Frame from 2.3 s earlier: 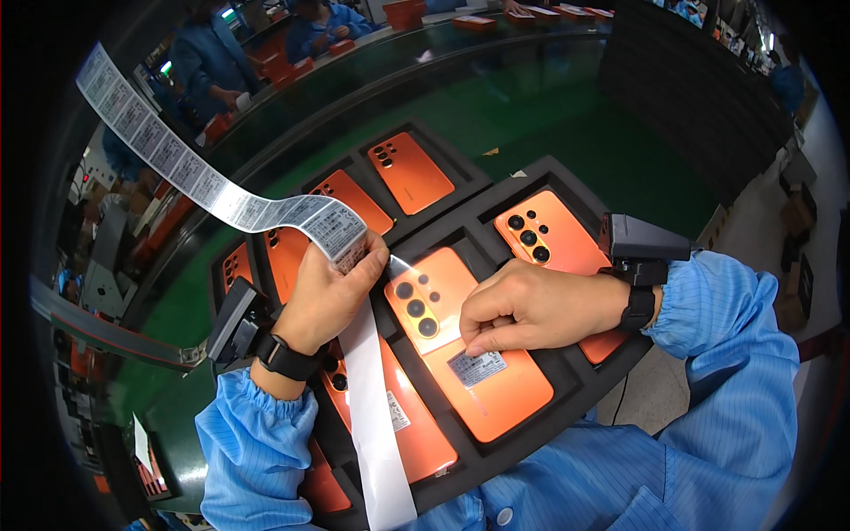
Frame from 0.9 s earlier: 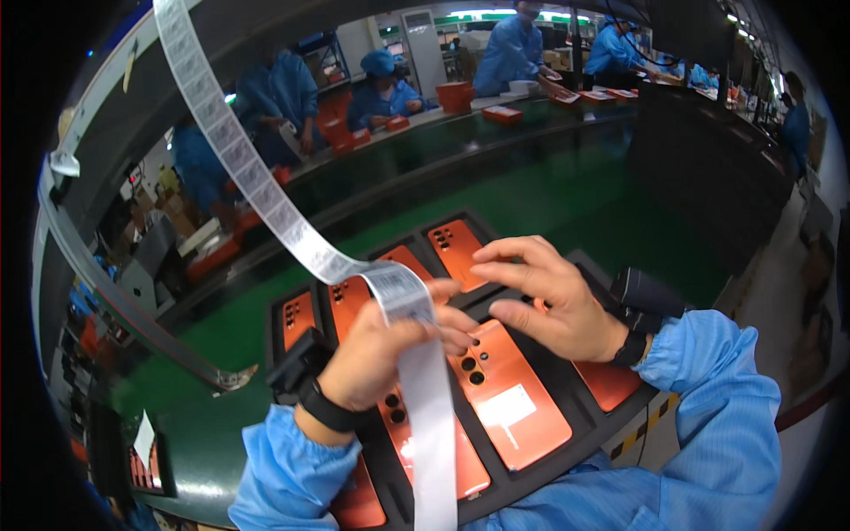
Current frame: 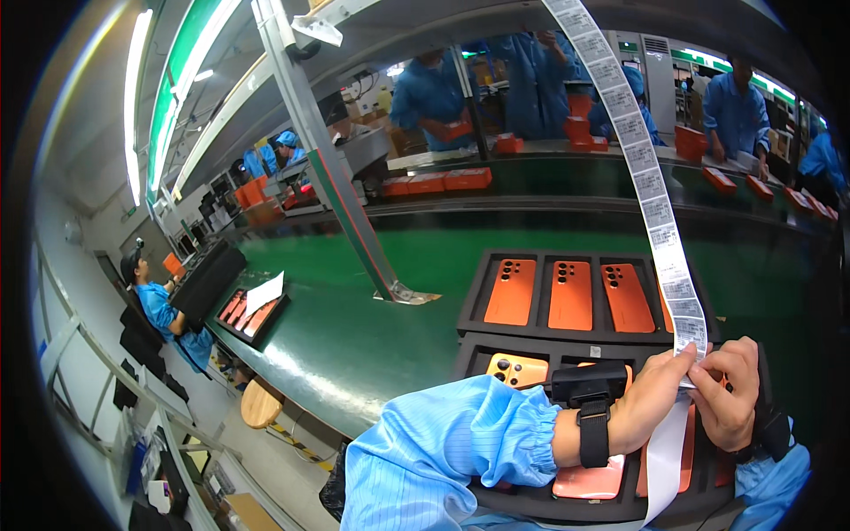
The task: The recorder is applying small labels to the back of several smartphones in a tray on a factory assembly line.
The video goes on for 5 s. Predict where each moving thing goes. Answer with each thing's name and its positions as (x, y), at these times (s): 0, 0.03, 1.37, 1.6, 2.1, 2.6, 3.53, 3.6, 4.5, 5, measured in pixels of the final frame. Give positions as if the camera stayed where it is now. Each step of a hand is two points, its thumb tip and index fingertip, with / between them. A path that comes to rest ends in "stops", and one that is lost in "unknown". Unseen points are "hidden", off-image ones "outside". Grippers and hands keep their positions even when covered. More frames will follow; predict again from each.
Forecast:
long strip of labels: (663, 239) (662, 238) (629, 199) (732, 237) (736, 218) (747, 242) (694, 260) (694, 251) (683, 264) (683, 262)
small printed label: hidden hidden (790, 378) (810, 365) (806, 373) (810, 375) hidden hidden (732, 435) (735, 430)
left hand: (689, 341)/(709, 353) (690, 342)/(709, 354) (722, 395)/(731, 372) (715, 448)/(722, 439) (704, 481)/(718, 455) (708, 473)/(713, 458) (722, 424)/(730, 408) (724, 413)/(729, 391) (716, 335)/(713, 339) (717, 331)/(714, 337)
right hand: (695, 391)/(696, 369) (695, 392)/(696, 370) (799, 392)/(811, 365) (819, 385)/(829, 363) (812, 381)/(814, 372) (815, 387)/(815, 378) (794, 409)/(787, 417) (795, 416)/(788, 423) (730, 429)/(730, 431) (731, 425)/(731, 427)

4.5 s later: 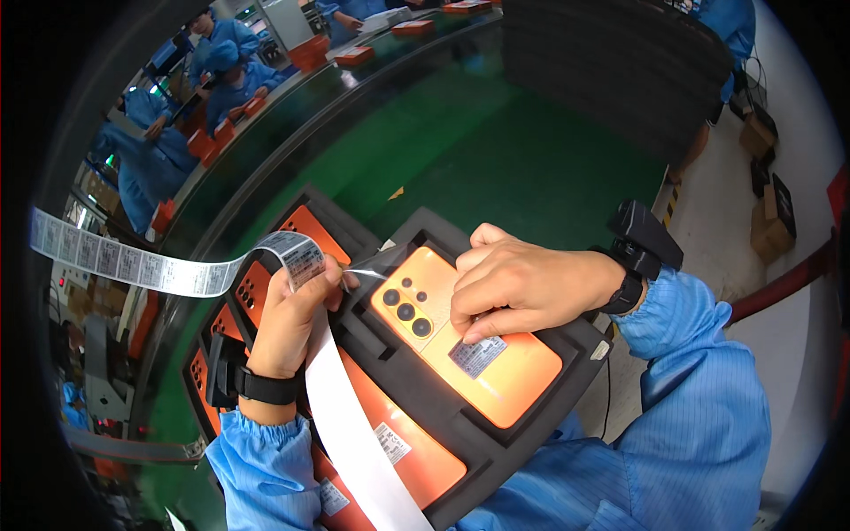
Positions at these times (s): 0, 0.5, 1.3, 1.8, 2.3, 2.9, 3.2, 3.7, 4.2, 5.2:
long strip of labels: (206, 279) (202, 283) (207, 281) (204, 282) (200, 282) (203, 266) (192, 249) (114, 360) (135, 379) (91, 403)
stack of foam trays with labeled phones: (385, 412) (385, 412) (385, 412) (385, 412) (385, 412) (385, 412) (385, 412) (385, 412) (385, 412) (368, 417)
left hand: (336, 271)/(341, 275) (333, 267)/(339, 273) (337, 269)/(341, 272) (337, 269)/(343, 273) (331, 268)/(339, 273) (314, 250)/(335, 262) (325, 249)/(343, 243) unknown
right hand: (472, 340)/(480, 334) (467, 338)/(475, 331) (468, 339)/(475, 330) (472, 349)/(476, 335) (448, 325)/(440, 294) (507, 247)/(489, 184) (509, 360)/(486, 350) (508, 250)/(506, 239) (426, 260)/(408, 223) (545, 229)/(500, 245)

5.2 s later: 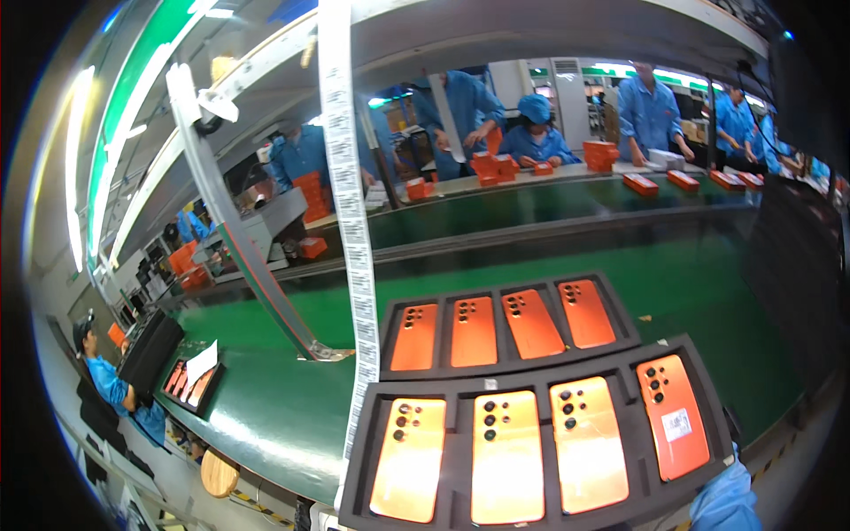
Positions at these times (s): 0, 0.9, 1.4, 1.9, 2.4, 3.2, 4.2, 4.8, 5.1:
stack of foam trays with labeled phones: (538, 449) (733, 478) (771, 416) (768, 378) (768, 360) (760, 359) stops
left hand: (378, 507)/(381, 495) (576, 460)/(588, 457) (674, 329)/(657, 323) (709, 410)/(694, 369) (721, 364)/(704, 331) (723, 384)/(711, 336) (697, 416)/(708, 391) (466, 500)/(478, 492) (383, 453)/(379, 430)

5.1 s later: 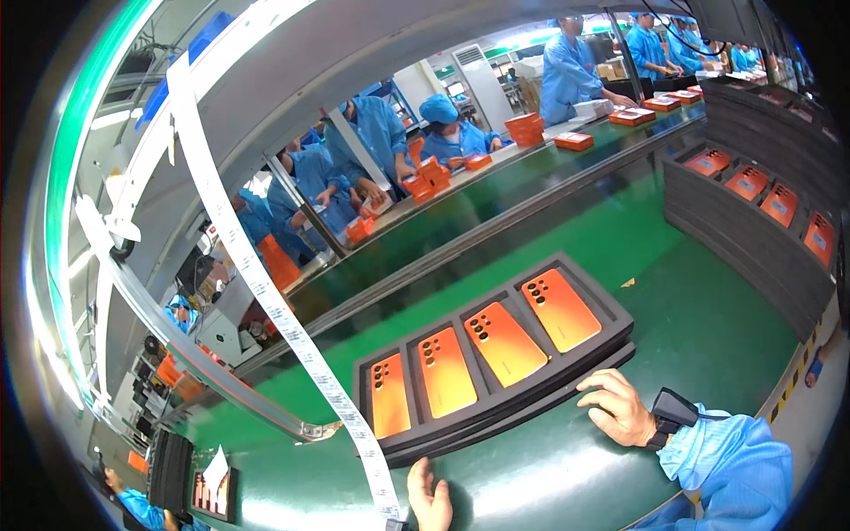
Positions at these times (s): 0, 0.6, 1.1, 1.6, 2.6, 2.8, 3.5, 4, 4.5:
long strip of labels: (275, 305) (275, 305) (275, 305) (275, 305) (275, 305) (275, 305) (275, 305) (275, 305) (346, 475)
foam tray with four orange phones: (475, 358) (475, 358) (475, 358) (475, 358) (478, 354) (480, 354) (559, 486) (553, 477) (553, 477)
left hand: (442, 483)/(426, 460) (413, 482)/(384, 465) (410, 481)/(373, 465) (372, 478)/(357, 472) (357, 431)/(362, 425) (358, 439)/(358, 418) outside outside (385, 509)/(383, 518)
right hand: (588, 417)/(584, 405) (600, 404)/(590, 401) (603, 389)/(594, 388) (574, 405)/(575, 398) (617, 307)/(609, 297) (626, 310)/(616, 294) (722, 438)/(718, 406) (734, 394)/(727, 367) (479, 506)/(458, 501)

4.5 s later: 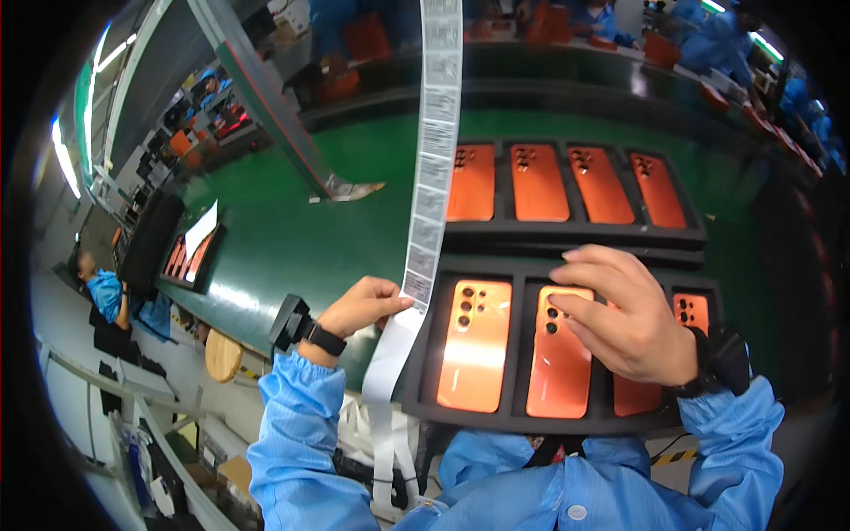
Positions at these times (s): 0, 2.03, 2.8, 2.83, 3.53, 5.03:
long strip of labels: (428, 226) (416, 252) (422, 180) (425, 152) (407, 57) (397, 1)
left hand: (410, 299)/(399, 310) (384, 454)/(382, 446) (400, 394)/(417, 388) (394, 398)/(411, 389) (381, 359)/(402, 356) (380, 314)/(393, 332)
right hand: (579, 318)/(572, 299) (403, 311)/(411, 342) (432, 390)/(426, 375) (426, 391)/(422, 379) (430, 405)/(428, 397) (560, 325)/(558, 313)

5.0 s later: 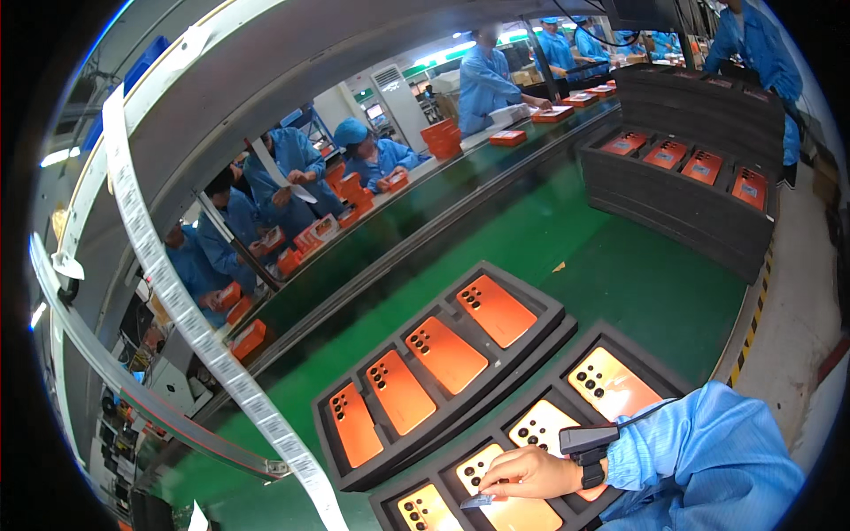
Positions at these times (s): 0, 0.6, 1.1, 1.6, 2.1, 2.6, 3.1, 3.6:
long strip of labels: (206, 339) (184, 332) (181, 321) (175, 316) (150, 285) (157, 292) (161, 290) (168, 295)
right hand: (489, 492)/(481, 486) (497, 496)/(486, 488) (494, 498)/(490, 491) (500, 503)/(496, 498) (499, 505)/(491, 500) stops

